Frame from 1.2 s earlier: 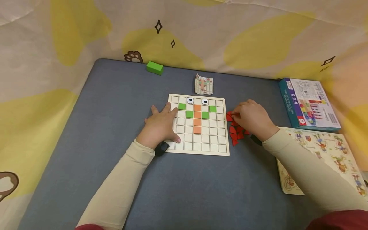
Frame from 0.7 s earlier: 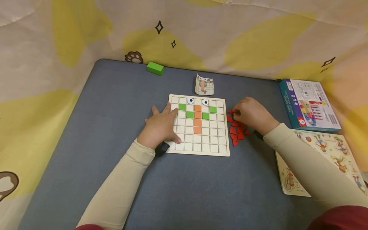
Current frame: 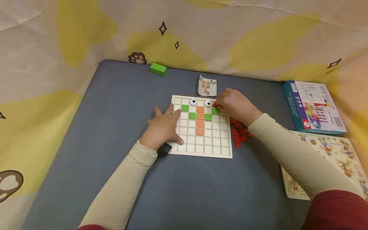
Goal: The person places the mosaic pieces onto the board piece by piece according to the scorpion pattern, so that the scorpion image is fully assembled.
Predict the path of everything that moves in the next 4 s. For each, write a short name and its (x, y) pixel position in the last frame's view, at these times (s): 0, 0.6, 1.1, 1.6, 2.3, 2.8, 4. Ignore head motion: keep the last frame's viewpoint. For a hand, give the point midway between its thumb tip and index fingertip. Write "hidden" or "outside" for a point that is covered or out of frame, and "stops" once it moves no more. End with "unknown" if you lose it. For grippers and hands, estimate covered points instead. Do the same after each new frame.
red quarter-circle tile: hidden hidden hidden (245, 124) (248, 121) (226, 111) (223, 111)
right hand: (217, 105) (230, 104) (240, 119) (241, 120) (245, 124) (224, 115) (227, 108)

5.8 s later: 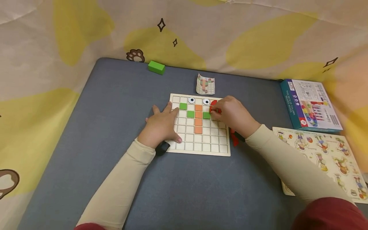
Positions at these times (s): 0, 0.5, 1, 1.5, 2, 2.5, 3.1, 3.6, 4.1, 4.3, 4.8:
red quarter-circle tile: (212, 109) (204, 109) stops
red quarter-circle tile: (238, 117) (238, 117) (238, 117) (238, 117) (238, 117) (238, 117) (238, 116) (237, 114) (190, 120) stops
right hand: (212, 112) (204, 113) (206, 113) (206, 113) (227, 96) (240, 119) (238, 120) (235, 117) (192, 124) stops

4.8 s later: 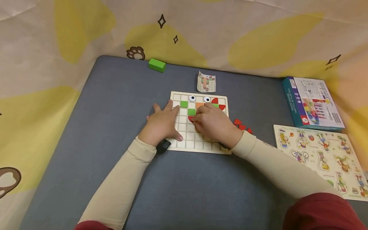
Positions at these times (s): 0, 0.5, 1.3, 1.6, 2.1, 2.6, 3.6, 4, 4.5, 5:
red quarter-circle tile: (237, 122) (237, 122) (237, 118) (238, 117) (239, 116) (213, 123) (206, 121) stops
red quarter-circle tile: (234, 128) (234, 128) (234, 128) (234, 128) (234, 128) (234, 128) (234, 128) (234, 128) (233, 128) (233, 116)
right hand: (192, 122) (229, 111) (234, 118) (235, 117) (237, 117) (212, 124) (207, 121) (229, 112) (231, 129) (232, 118)

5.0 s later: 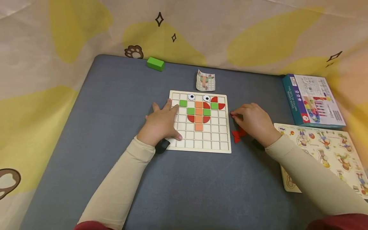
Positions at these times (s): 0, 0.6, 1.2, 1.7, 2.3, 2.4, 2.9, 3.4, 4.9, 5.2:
red quarter-circle tile: (233, 114) (235, 110) (236, 111) (235, 110) (205, 96) (194, 95) (183, 97) stops
red quarter-circle tile: (241, 127) (241, 127) (241, 127) (241, 127) hidden hidden hidden hidden (237, 122) (236, 120)
right hand: (232, 116) (234, 112) (236, 115) (234, 113) (203, 100) (193, 97) (181, 96) (185, 94) (237, 124) (236, 126)

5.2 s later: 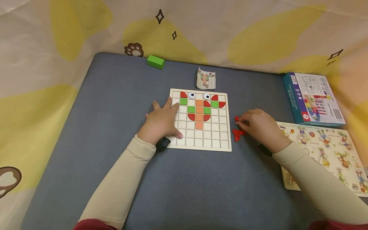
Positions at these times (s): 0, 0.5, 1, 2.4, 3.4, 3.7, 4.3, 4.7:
red quarter-circle tile: (237, 119) (237, 118) (237, 118) (192, 103) stops
red quarter-circle tile: (236, 132) (236, 132) (236, 132) hidden (235, 132) (235, 131) (234, 120) (223, 108)
right hand: (237, 124) (236, 125) (236, 122) (195, 101) (237, 137) (235, 136) (233, 125) (220, 114)

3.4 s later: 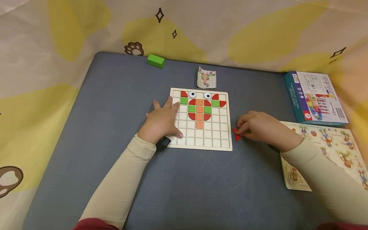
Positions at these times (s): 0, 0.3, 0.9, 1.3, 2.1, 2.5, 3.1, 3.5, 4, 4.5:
red quarter-circle tile: (236, 131) (236, 130) (235, 120) (223, 107) (176, 99) stops
red quarter-circle tile: (243, 131) (243, 131) (243, 131) (243, 131) (243, 131) (243, 131) (243, 131) (243, 131) (242, 128) (236, 125)
right hand: (238, 136) (236, 135) (234, 124) (221, 113) (176, 103) (177, 103) (217, 95) (240, 130) (240, 129) (232, 128)

